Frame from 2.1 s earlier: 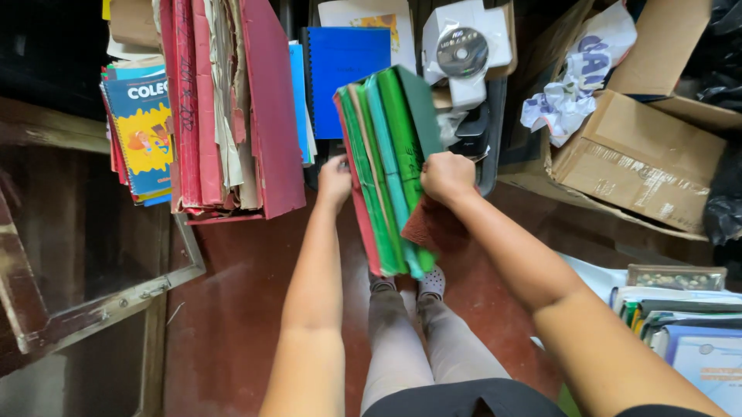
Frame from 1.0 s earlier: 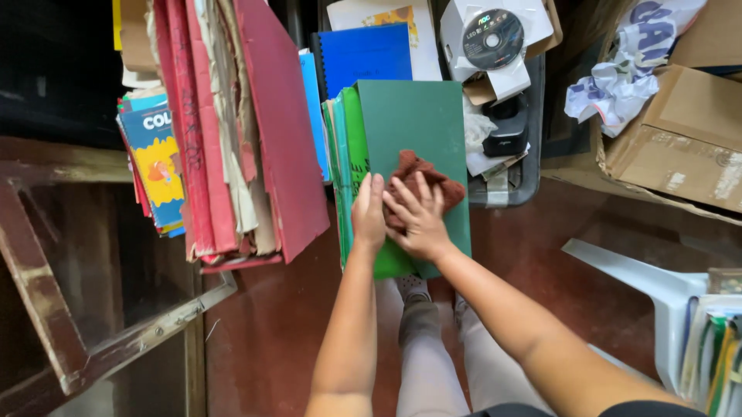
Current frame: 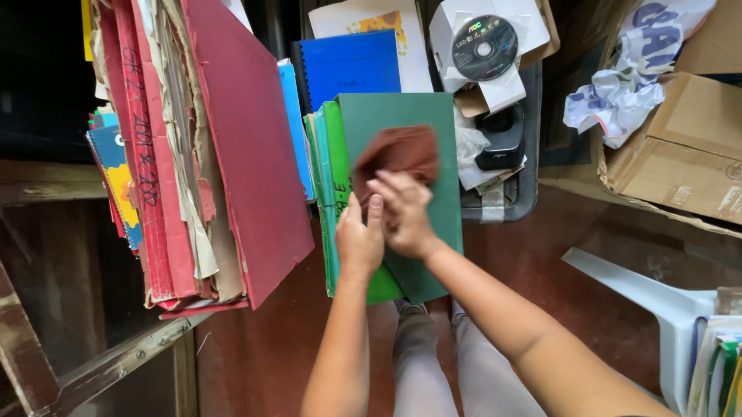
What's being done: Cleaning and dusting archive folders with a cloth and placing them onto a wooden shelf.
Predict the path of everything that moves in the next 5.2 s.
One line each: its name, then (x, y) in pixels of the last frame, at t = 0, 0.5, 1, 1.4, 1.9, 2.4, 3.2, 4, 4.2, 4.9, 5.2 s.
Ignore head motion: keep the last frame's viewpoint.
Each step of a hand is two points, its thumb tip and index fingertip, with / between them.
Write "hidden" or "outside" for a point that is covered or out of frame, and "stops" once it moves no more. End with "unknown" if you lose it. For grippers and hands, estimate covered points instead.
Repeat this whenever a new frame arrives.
green file box with folders: (385, 195) (383, 195) (376, 189) (369, 199) (366, 209) (378, 212) (328, 225) (324, 269) (308, 300) (340, 304) (342, 308)
brown cloth: (397, 162) (428, 149) (421, 158) (393, 186) (368, 110) (409, 101) (383, 145) (392, 288) (362, 327) (389, 287) (448, 244)
left hand: (378, 198)/(354, 196) (374, 198)/(348, 198) (376, 196)/(354, 195) (374, 198)/(361, 201) (393, 221)/(369, 210) (420, 230)/(413, 217) (343, 286)/(348, 276) (309, 300)/(313, 297) (335, 332)/(336, 326) (353, 350)/(342, 344) (341, 343)/(318, 331)
right hand: (378, 206)/(369, 176) (408, 190)/(412, 162) (405, 204)/(410, 177) (382, 241)/(384, 210) (353, 139)/(362, 92) (391, 143)/(405, 93) (404, 174)/(400, 157) (371, 310)/(371, 311) (310, 344)/(325, 349) (340, 316)/(361, 275) (411, 249)/(429, 221)

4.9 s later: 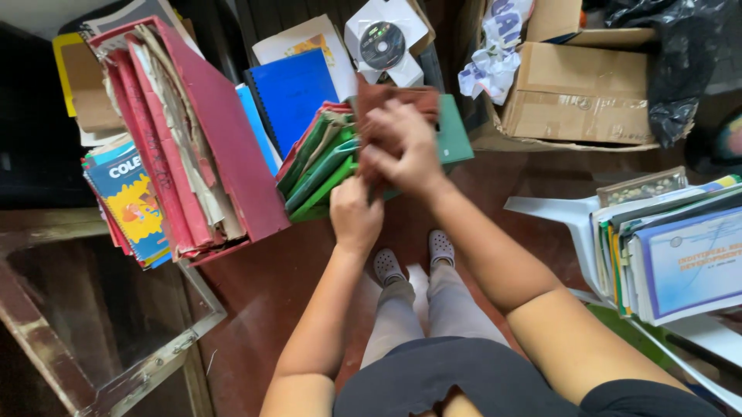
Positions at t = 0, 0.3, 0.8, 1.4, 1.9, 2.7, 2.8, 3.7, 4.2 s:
green file box with folders: (365, 153) (368, 143) (364, 143) (364, 134) (373, 132) (391, 141) (400, 144) (420, 160) (426, 144)
brown cloth: (394, 114) (425, 95) (422, 107) (445, 99) (386, 104) (460, 105) (481, 114) (529, 137) (536, 130)
left hand: (384, 186)/(375, 181) (374, 175)/(357, 160) (387, 180)/(372, 139) (393, 173)/(355, 125) (383, 172)/(356, 132) (431, 175)/(404, 124) (456, 173)/(434, 123) (520, 141)/(524, 128) (462, 180)/(479, 156)
right hand: (368, 150)/(374, 112) (402, 109)/(408, 84) (411, 151)/(409, 125) (431, 139)/(430, 120) (373, 156)/(374, 120) (438, 126)/(448, 112) (465, 118)/(484, 106) (523, 129)/(520, 130) (529, 120)/(532, 116)

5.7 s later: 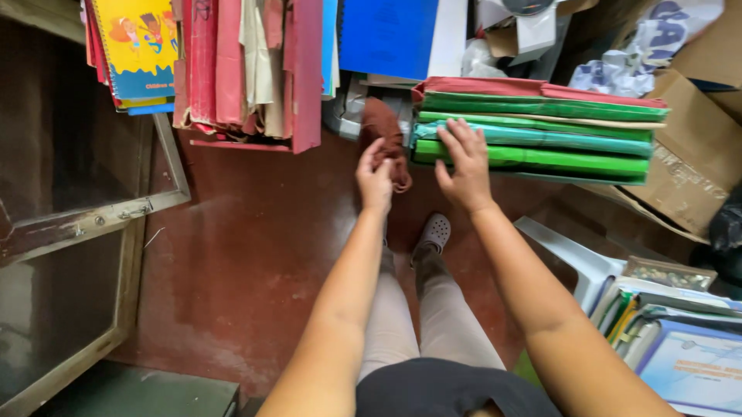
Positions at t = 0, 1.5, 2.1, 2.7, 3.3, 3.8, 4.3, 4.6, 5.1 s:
green file box with folders: (536, 131) (533, 128) (540, 126) (558, 172) (541, 147) (555, 144) (557, 137) (546, 141) (489, 101)
brown cloth: (385, 137) (401, 113) (410, 88) (682, 125) outside stops
left hand: (394, 163)/(384, 139) (400, 154)/(400, 134) (402, 103)/(398, 80) (524, 177)/(529, 166) (535, 188)/(523, 191) (582, 189)/(539, 186) (565, 176)/(533, 178) (530, 182)/(510, 172) (435, 132)/(437, 122)
right hand: (437, 164)/(437, 130) (435, 159)/(433, 128) (451, 161)/(442, 132) (577, 122)/(601, 83) (593, 98)/(584, 96) (591, 111)/(592, 98) (579, 103)/(583, 92) (575, 112)/(584, 105) (527, 111)/(529, 120)

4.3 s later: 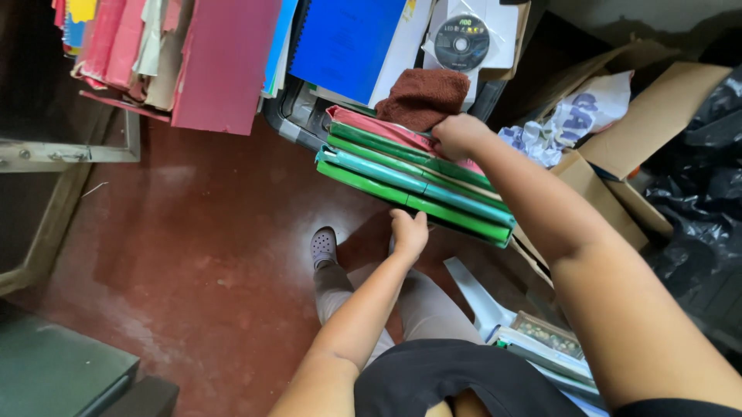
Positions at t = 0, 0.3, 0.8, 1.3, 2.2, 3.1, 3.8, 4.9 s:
green file box with folders: (417, 176) (400, 173) (360, 121) (335, 108) (343, 116) (311, 124) (232, 246) hidden
left hand: (419, 215)/(397, 212) (379, 206)/(369, 195) (304, 133)/(313, 128) (372, 190)/(369, 166) (359, 184)/(363, 190) (337, 200)/(339, 200) (241, 306)/(218, 310) unknown
right hand: (433, 148)/(442, 142) (425, 153)/(438, 152) (390, 141)/(393, 152) (371, 136)/(374, 141) (391, 130)/(383, 115) (364, 133)/(371, 123) (297, 237)/(291, 220) unknown

